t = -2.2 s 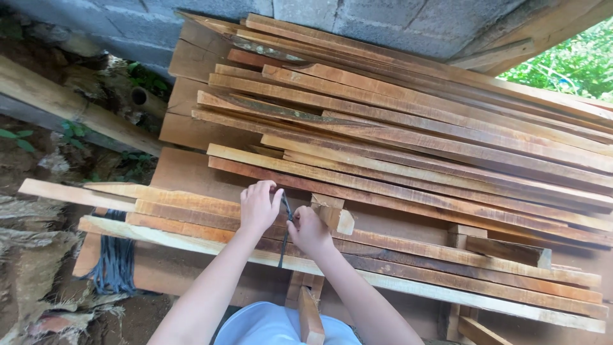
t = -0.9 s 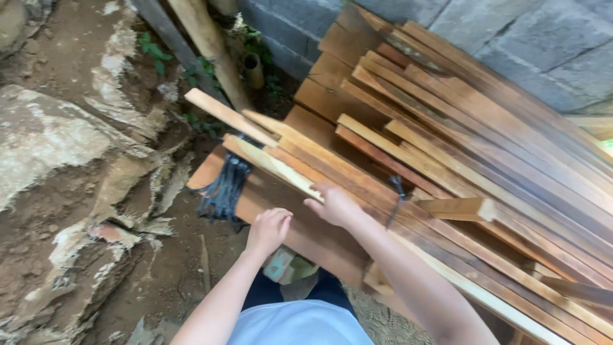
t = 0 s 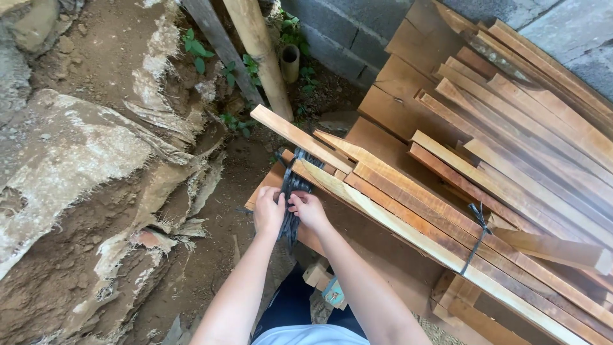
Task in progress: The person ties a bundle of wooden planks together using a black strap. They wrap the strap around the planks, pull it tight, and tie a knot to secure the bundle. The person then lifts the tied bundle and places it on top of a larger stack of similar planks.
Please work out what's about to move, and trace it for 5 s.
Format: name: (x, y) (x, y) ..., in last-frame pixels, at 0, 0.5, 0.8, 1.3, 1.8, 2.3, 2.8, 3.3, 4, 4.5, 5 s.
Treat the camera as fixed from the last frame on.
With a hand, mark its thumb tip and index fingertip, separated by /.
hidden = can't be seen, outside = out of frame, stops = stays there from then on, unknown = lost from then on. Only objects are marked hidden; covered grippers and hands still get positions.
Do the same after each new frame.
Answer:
black plastic strap: (286, 209) (313, 213) (378, 245) (508, 310) outside outside outside outside outside outside outside
left hand: (283, 197)/(281, 193) (309, 248)/(308, 245) (356, 251)/(354, 248) (503, 328)/(497, 319) outside outside/(565, 335) outside/(557, 334) outside/(567, 325) outside/(549, 334) outside outside/(559, 340)
right hand: (293, 195)/(292, 193) (308, 208)/(303, 214) (371, 234)/(366, 237) (511, 311)/(497, 303) outside outside outside outside outside outside outside

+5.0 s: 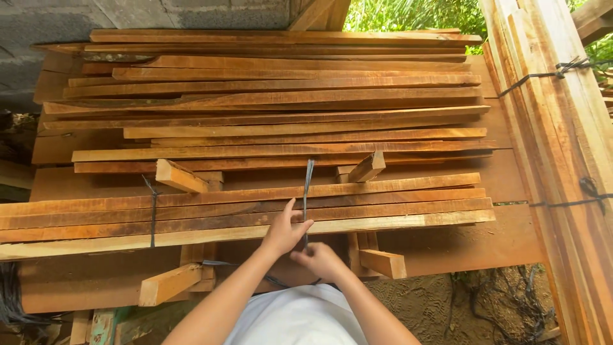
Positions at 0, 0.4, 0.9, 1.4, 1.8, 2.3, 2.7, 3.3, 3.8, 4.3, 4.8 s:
black plastic strap: (305, 240) (291, 245) (285, 275) (273, 278) (276, 279) (319, 182) (328, 240) (324, 228) (328, 221) (327, 229) (329, 231)
left hand: (311, 224)/(294, 200) (296, 247)/(293, 242) (291, 267)/(293, 271) (292, 182)/(286, 181) (312, 193)/(306, 200) (318, 149)/(323, 154) (316, 175)/(323, 177) (309, 204)/(312, 177) (318, 186)/(319, 187) (322, 188)/(322, 185) (322, 187)/(321, 182)
right hand: (290, 259)/(303, 265) (291, 235)/(289, 236) (306, 253)/(310, 252) (320, 239)/(312, 245) (315, 250)/(310, 253) (323, 246)/(312, 257) (321, 240)/(329, 219) (319, 190)/(315, 191) (336, 179)/(332, 180) (332, 187)/(331, 195) (325, 224)/(326, 226)

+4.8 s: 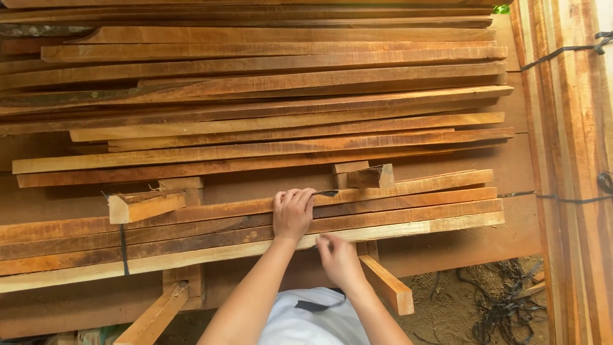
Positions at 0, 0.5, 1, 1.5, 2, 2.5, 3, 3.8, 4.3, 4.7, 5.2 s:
black plastic strap: (324, 247) (326, 245) (309, 197) (305, 185) (311, 193) (310, 190) (308, 193) (316, 188) (304, 191) (303, 188) (323, 199)
left hand: (315, 196)/(313, 189) (315, 198)/(313, 192) (312, 198)/(313, 197) (306, 192)/(310, 191) (303, 180)/(307, 176) (299, 176)/(305, 174) (296, 174)/(302, 175) (292, 170)/(300, 173) (301, 177)/(307, 181) (291, 175)/(296, 178) (299, 185)/(298, 184)
right hand: (319, 242)/(321, 240) (337, 240)/(331, 258) (306, 150)/(302, 161) (308, 218)/(305, 212) (315, 213)/(308, 218) (315, 209)/(307, 213) (309, 207)/(309, 209) (317, 154)/(308, 160) (308, 158)/(319, 152) (304, 198)/(302, 196) (326, 214)/(316, 209)

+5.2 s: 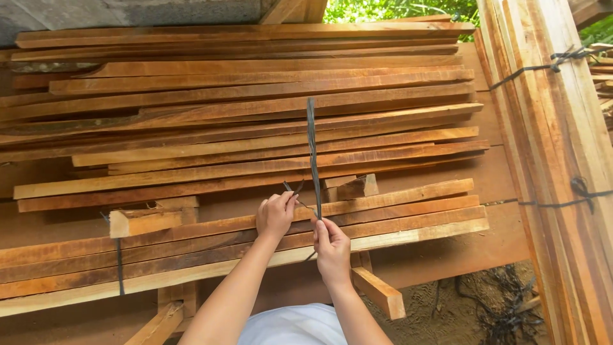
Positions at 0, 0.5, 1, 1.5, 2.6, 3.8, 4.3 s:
black plastic strap: (318, 211) (307, 197) (297, 195) (298, 201) (299, 200) (295, 209) (300, 204)
right hand: (321, 224)/(311, 220) (304, 149)/(299, 149) (301, 146)/(302, 146) (302, 212)/(298, 208) (301, 203)/(296, 217) (300, 223)/(293, 221) (301, 211)/(295, 212)

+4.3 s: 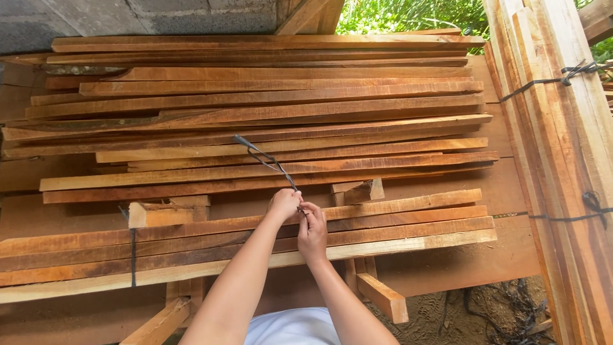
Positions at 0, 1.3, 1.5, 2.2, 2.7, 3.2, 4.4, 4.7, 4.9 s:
left hand: (299, 193)/(302, 204) (296, 194)/(302, 206) (295, 190)/(299, 205) (297, 199)/(300, 205) (297, 195)/(299, 198) (303, 212)/(300, 210) (298, 197)/(301, 200) (293, 186)/(299, 195) (308, 198)/(299, 206)
right hand: (300, 213)/(294, 213) (295, 225)/(292, 222) (296, 225)/(295, 221) (302, 201)/(296, 210) (297, 221)/(292, 224) (295, 227)/(291, 224) (298, 207)/(292, 218) (297, 226)/(294, 220) (296, 227)/(294, 222)

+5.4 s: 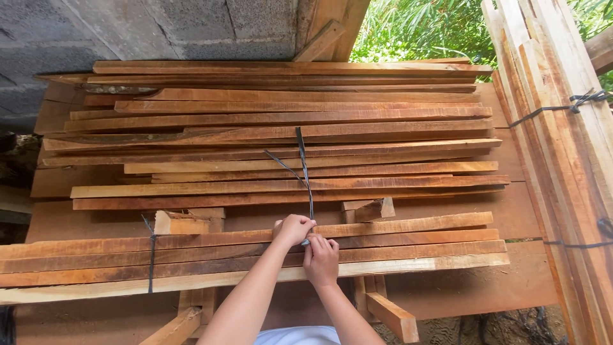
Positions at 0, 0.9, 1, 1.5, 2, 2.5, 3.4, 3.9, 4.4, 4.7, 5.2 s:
black plastic strap: (311, 228) (305, 214) (305, 214) (306, 212) (311, 211) (309, 218) stops
left hand: (312, 221)/(311, 231) (299, 207)/(299, 213) (299, 204)/(299, 210) (304, 201)/(304, 207) (311, 205)/(318, 203) (305, 219)/(308, 218) (309, 218)/(310, 216) stops
right hand: (309, 246)/(307, 238) (306, 214)/(313, 213) (305, 214)/(309, 219) (309, 213)/(310, 211) (308, 216)/(303, 221) (310, 214)/(305, 214) (310, 222)/(307, 214) (313, 222)/(311, 212) (311, 224)/(311, 226) (302, 226)/(310, 233) (315, 221)/(313, 223)

